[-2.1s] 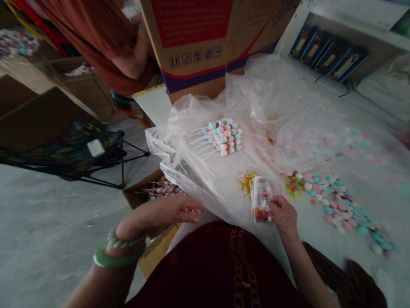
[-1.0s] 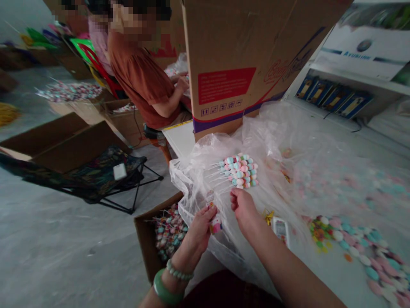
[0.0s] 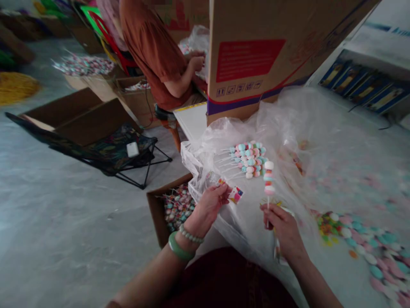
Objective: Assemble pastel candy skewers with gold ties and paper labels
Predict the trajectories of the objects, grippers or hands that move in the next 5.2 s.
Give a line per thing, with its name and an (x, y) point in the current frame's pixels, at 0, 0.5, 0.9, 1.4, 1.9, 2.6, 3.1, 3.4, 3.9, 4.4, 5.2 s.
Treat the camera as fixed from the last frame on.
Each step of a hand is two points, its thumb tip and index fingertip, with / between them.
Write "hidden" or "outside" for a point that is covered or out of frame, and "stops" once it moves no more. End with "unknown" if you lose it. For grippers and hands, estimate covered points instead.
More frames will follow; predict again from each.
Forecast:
clear printed candy wrapper: (229, 191) (240, 191) (245, 194) (245, 196) (248, 199) (247, 196) (244, 192) (245, 194) (240, 197) (244, 197) (244, 196)
pink, white and blue candy skewer: (269, 178) (262, 212) (259, 213) (258, 214) (255, 216) (252, 210) (249, 206) (250, 209) (244, 211) (247, 211) (248, 210)
left hand: (228, 185)/(228, 191) (236, 185)/(237, 190) (244, 190)/(244, 193) (246, 189)/(246, 193) (251, 193)/(250, 198) (254, 198)/(255, 204) (248, 198)/(251, 192) (251, 197)/(255, 198) (245, 195)/(248, 199) (247, 195)/(253, 200) (247, 195)/(253, 200)
right hand: (264, 210)/(261, 214) (286, 251)/(277, 246) (287, 255)/(279, 244) (285, 257)/(277, 248) (278, 256)/(271, 257) (271, 245)/(267, 254) (273, 243)/(268, 247) (271, 244)/(270, 248) (268, 246)/(267, 248) (266, 244)/(264, 248) (269, 245)/(267, 247)

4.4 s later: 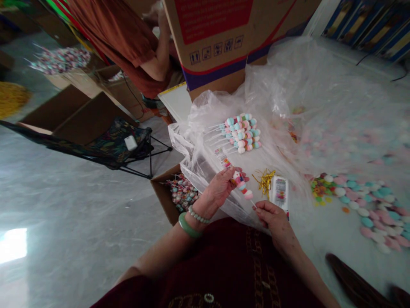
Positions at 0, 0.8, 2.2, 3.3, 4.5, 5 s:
clear printed candy wrapper: (232, 169) (232, 169) (259, 151) (265, 158) (258, 157) (254, 163)
pink, white and blue candy skewer: (241, 184) (242, 182) (263, 172) (272, 171) (261, 172) (255, 171)
left hand: (234, 167)/(241, 171) (234, 167)/(242, 172) (262, 151)/(267, 157) (266, 155)/(272, 162) (263, 157)/(267, 159) (262, 162)/(265, 166)
right hand: (256, 209)/(255, 213) (257, 209)/(256, 211) (275, 198)/(272, 200) (283, 196)/(280, 200) (270, 193)/(266, 198) (261, 195)/(258, 197)

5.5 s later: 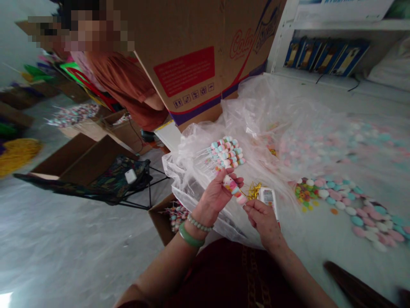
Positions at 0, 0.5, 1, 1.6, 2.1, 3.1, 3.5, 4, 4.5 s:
clear printed candy wrapper: (227, 180) (229, 178) (231, 180) (230, 180) (229, 181) (228, 185) (231, 187) (227, 185) (227, 185)
left hand: (226, 169)/(231, 171) (229, 170)/(237, 176) (230, 172)/(239, 179) (234, 176)/(242, 183) (229, 174)/(235, 177) (230, 178)/(234, 182) (235, 183)/(240, 188) (227, 177)/(233, 181) (229, 178)/(234, 183)

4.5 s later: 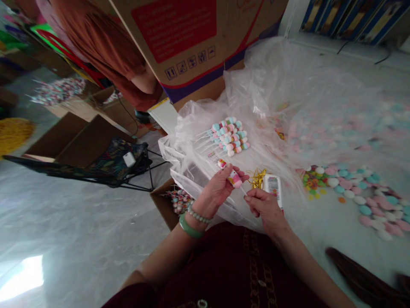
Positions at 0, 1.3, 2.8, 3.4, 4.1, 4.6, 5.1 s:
clear printed candy wrapper: (229, 172) (231, 168) (237, 166) (231, 169) (228, 170) (227, 171) (224, 173)
pink, white and blue candy skewer: (229, 172) (229, 167) (235, 163) (230, 167) (227, 167) (225, 169) (223, 171)
left hand: (232, 164)/(237, 170) (228, 162)/(237, 168) (239, 183)/(238, 180) (243, 192)/(244, 198) (241, 179)/(239, 187) (241, 181)/(240, 195) (239, 175)/(248, 181)
right hand: (246, 197)/(247, 202) (243, 188)/(241, 193) (245, 188)/(245, 192) (245, 187)/(244, 193) (243, 193)/(242, 199) (245, 191)/(239, 186) (242, 195)/(238, 188)

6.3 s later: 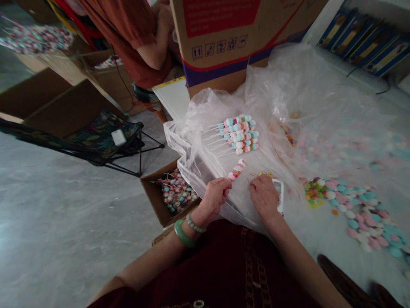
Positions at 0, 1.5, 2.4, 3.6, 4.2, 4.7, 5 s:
clear printed candy wrapper: (236, 172) (285, 212) (239, 212) hidden hidden hidden hidden
pink, white and blue candy skewer: (236, 171) (288, 212) (238, 213) hidden hidden hidden hidden
gold twist tie: hidden (259, 209) (252, 192) hidden hidden hidden hidden
clear printed candy wrapper: hidden hidden hidden (278, 205) (217, 179) (207, 179) (210, 181)
left hand: (232, 181)/(230, 187) (262, 206)/(253, 215) (245, 186)/(254, 212) (218, 218)/(218, 215) (223, 174)/(224, 178) (215, 169)/(216, 174) (213, 171)/(215, 174)
right hand: (253, 184)/(251, 189) (262, 207)/(261, 201) (251, 195)/(254, 194) (295, 201)/(292, 199) (233, 159)/(232, 162) (224, 135)/(226, 136) (238, 160)/(241, 161)

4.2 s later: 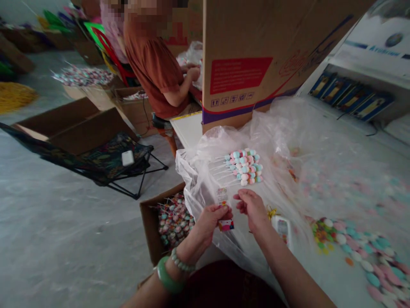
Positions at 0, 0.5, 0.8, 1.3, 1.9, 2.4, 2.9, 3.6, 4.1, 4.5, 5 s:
clear printed candy wrapper: (224, 213) (215, 213) (217, 215) (234, 208) (234, 202) (238, 205) (230, 201) (233, 201) (236, 207) (238, 208) (242, 206)
blue and white candy skewer: (251, 181) (251, 177) (256, 178) (263, 210) (250, 225) (251, 224) (251, 225) (247, 225) (248, 226) (246, 224) (246, 220)
left hand: (231, 208)/(231, 212) (223, 203)/(224, 207) (221, 204)/(223, 207) (238, 200)/(237, 204) (232, 192)/(232, 194) (237, 202)/(239, 202) (228, 192)/(228, 195) (234, 195)/(237, 196) (238, 200)/(240, 204) (241, 204)/(244, 208) (249, 207)/(249, 210)
right hand: (241, 193)/(240, 196) (233, 168)/(235, 170) (245, 194)/(248, 195) (273, 256)/(273, 255) (272, 275)/(273, 277) (273, 271)/(274, 275) (272, 271)/(275, 279) (274, 266)/(272, 270) (272, 262)/(273, 270) (267, 258)/(264, 263) (268, 253)/(267, 262)

